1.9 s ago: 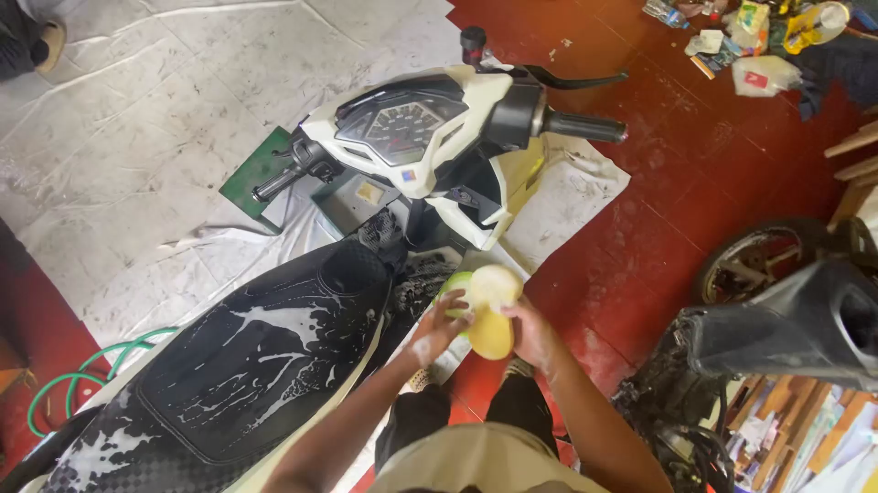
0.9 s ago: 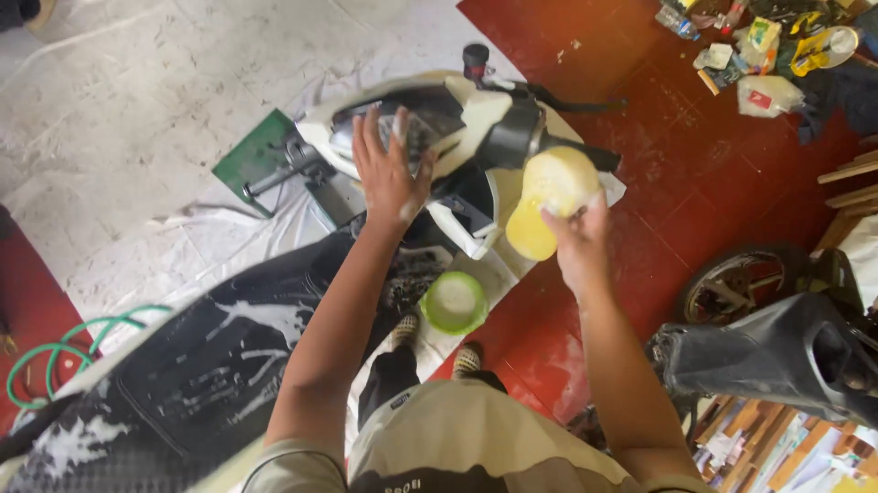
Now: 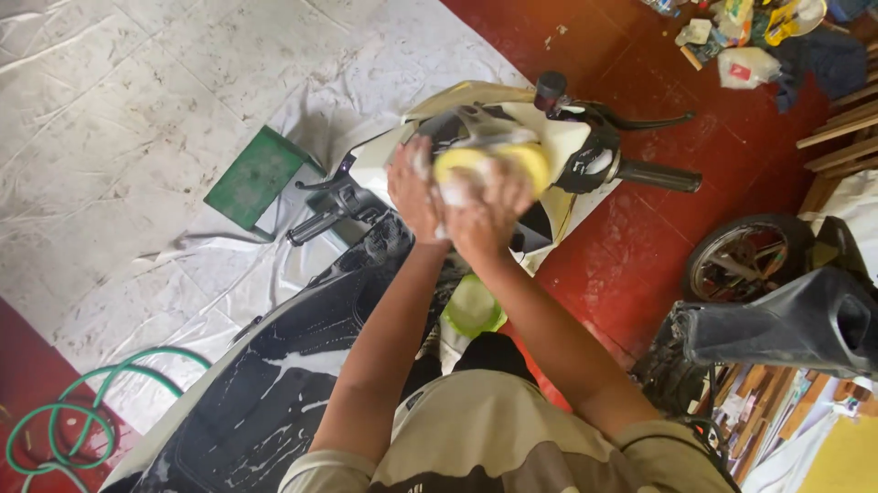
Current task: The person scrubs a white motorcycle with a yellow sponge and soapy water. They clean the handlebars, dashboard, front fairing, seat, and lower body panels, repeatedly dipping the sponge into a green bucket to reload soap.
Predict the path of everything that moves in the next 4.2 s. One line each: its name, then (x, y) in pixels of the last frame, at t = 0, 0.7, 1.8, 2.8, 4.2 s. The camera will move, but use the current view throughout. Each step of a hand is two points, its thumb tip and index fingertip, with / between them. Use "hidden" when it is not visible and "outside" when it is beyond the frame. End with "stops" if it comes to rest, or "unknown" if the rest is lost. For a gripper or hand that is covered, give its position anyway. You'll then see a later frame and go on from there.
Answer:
yellow sponge: (494, 167) (493, 180) (624, 130) (663, 254) (449, 105)
white motorcycle handlebar with dashboard: (464, 159) (506, 160) (545, 190) (583, 181) (433, 160)
left hand: (439, 171)/(427, 135) (441, 154)/(417, 140) (568, 155)/(558, 134) (526, 155)/(492, 122) (458, 150)/(419, 123)
right hand: (450, 186)/(451, 166) (486, 204)/(469, 203) (620, 136)/(625, 128) (708, 265)/(690, 242) (438, 109)/(447, 94)

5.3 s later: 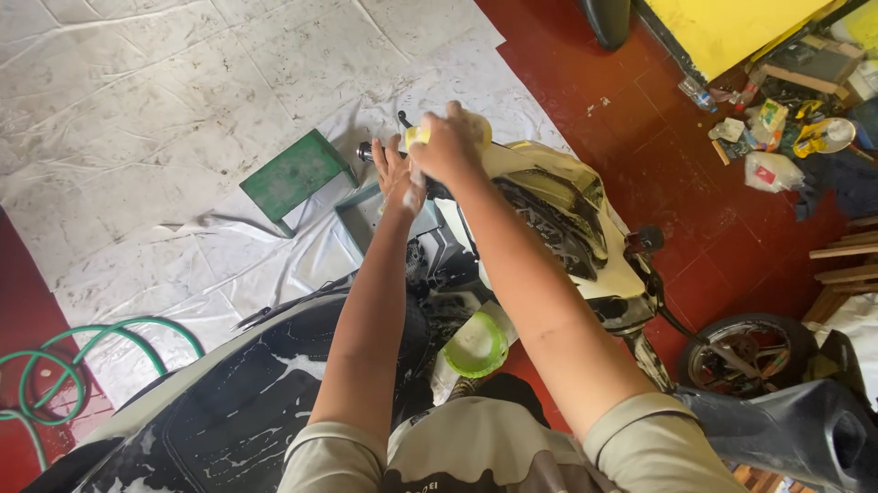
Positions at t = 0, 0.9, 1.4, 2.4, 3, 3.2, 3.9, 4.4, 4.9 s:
yellow sponge: (442, 133) (478, 172) (549, 235) (687, 331) (668, 355) (681, 378) (675, 316) (670, 347) (700, 368)
white motorcycle handlebar with dashboard: (535, 233) (519, 203) (517, 208) (541, 225) (559, 231) (575, 232) (563, 234) (555, 231) (524, 210)
left hand: (418, 154)/(419, 144) (429, 155)/(413, 129) (533, 246)/(529, 206) (616, 359)/(666, 342) (650, 347)/(626, 341) (661, 343)/(646, 340) (618, 401)/(615, 402) (621, 381)/(625, 383) (550, 333)/(580, 339)
right hand: (419, 147)/(427, 127) (481, 205)/(474, 197) (533, 253)/(533, 237) (667, 340)/(693, 333) (654, 358)/(682, 358) (664, 382)/(699, 362) (655, 322)/(673, 302) (646, 351)/(670, 332) (684, 374)/(704, 359)

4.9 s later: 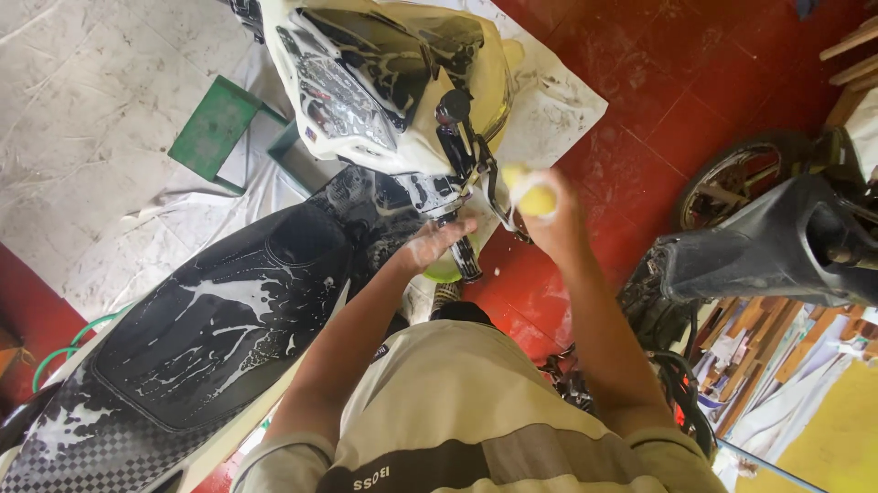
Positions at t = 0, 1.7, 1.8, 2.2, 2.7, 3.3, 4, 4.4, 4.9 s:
yellow sponge: (530, 192) (523, 171) (545, 167) (493, 202) (462, 194) (491, 126) (468, 122) (439, 132) (411, 142)
white motorcycle handlebar with dashboard: (357, 93) (364, 101) (354, 90) (329, 88) (316, 84) (317, 65) (304, 42) (303, 18) (298, 22)
left hand: (434, 214)/(462, 211) (478, 237)/(463, 249) (467, 246)/(452, 259) (444, 233)/(445, 255) (430, 198)/(446, 191) (366, 72)/(335, 37) outside (354, 1)/outside (353, 1)/outside
right hand: (518, 204)/(528, 181) (515, 191)/(524, 167) (514, 177)/(535, 168) (469, 212)/(490, 197) (452, 205)/(459, 185) (487, 119)/(500, 110) (465, 119)/(484, 89) (423, 130)/(434, 124) (418, 143)/(414, 128)

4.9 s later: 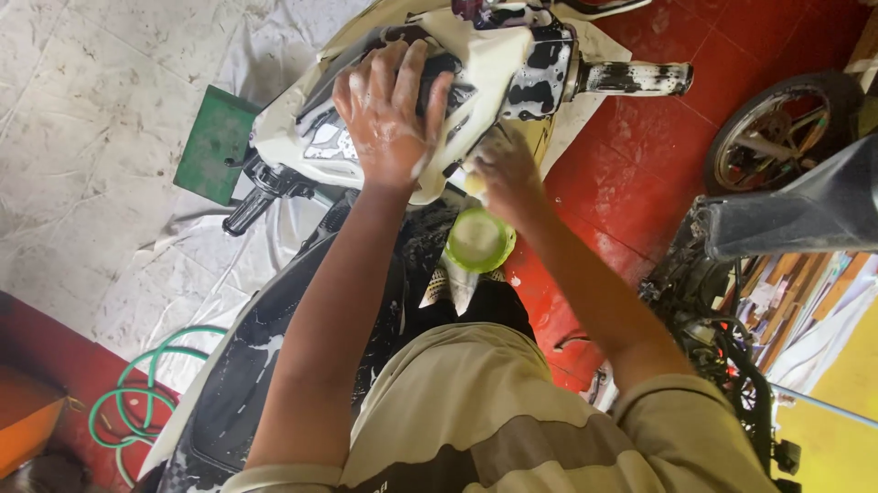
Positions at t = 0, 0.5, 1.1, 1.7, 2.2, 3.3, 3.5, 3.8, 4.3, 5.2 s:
yellow sponge: (480, 175) (488, 172) (469, 174) (452, 204) (449, 199) (453, 141) (486, 102) (468, 116) (404, 138) (491, 125)
white motorcycle handlebar with dashboard: (391, 110) (393, 116) (394, 116) (374, 123) (375, 130) (367, 136) (374, 133) (388, 141) (406, 126) (412, 124)
left hand: (449, 76)/(420, 43) (451, 77)/(420, 47) (446, 78)/(414, 47) (435, 87)/(396, 57) (433, 92)/(392, 63) (361, 90)/(361, 80) (370, 86)/(374, 74) (351, 100)/(364, 80) (282, 93)/(321, 84) (354, 104)/(358, 90)
right hand: (488, 176)/(481, 160) (487, 183)/(481, 153) (457, 176)/(461, 161) (451, 203)/(450, 221) (431, 213)/(438, 183) (452, 171)/(437, 123) (451, 133)/(466, 91) (443, 152)/(450, 108) (394, 175)/(375, 126) (460, 157)/(467, 125)

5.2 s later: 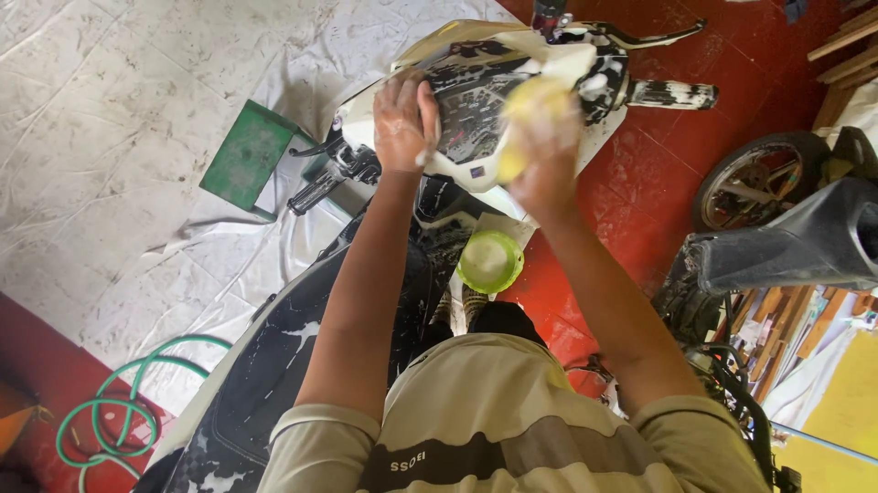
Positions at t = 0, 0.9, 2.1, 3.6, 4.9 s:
yellow sponge: (532, 123) (501, 159) (552, 128) (518, 148) (415, 161)
white motorcycle handlebar with dashboard: (469, 112) (450, 111) (475, 112) (466, 113) (465, 112)
left hand: (424, 88)/(426, 78) (421, 95)/(395, 72) (434, 104)/(394, 79) (432, 103)/(391, 80) (426, 114)/(392, 84)
right hand: (500, 152)/(513, 121) (504, 168)/(495, 142) (539, 121)/(539, 119) (521, 139)/(521, 129) (424, 186)/(414, 163)

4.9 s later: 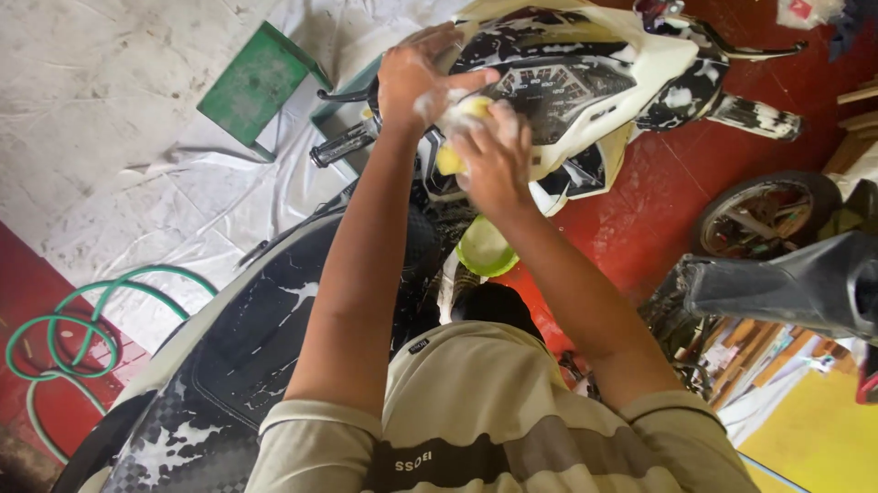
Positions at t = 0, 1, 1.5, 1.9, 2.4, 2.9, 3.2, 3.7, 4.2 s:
yellow sponge: (465, 134) (643, 121) (636, 135) (685, 148) (719, 111) (728, 95) (721, 96) (692, 138) (672, 130)
left hand: (500, 85)/(463, 43) (504, 78)/(457, 42) (499, 91)/(473, 50) (479, 119)/(467, 57) (459, 132)/(447, 65) (596, 138)/(603, 77) (582, 145)/(608, 85) (587, 142)/(604, 80) (595, 135)/(609, 82)
right hand: (467, 163)/(465, 136) (597, 120)/(608, 112) (617, 143)/(619, 134) (668, 143)/(679, 133) (691, 126)/(704, 108) (693, 122)/(726, 73) (708, 108)/(710, 101) (685, 160)/(705, 115) (676, 165)/(661, 141)

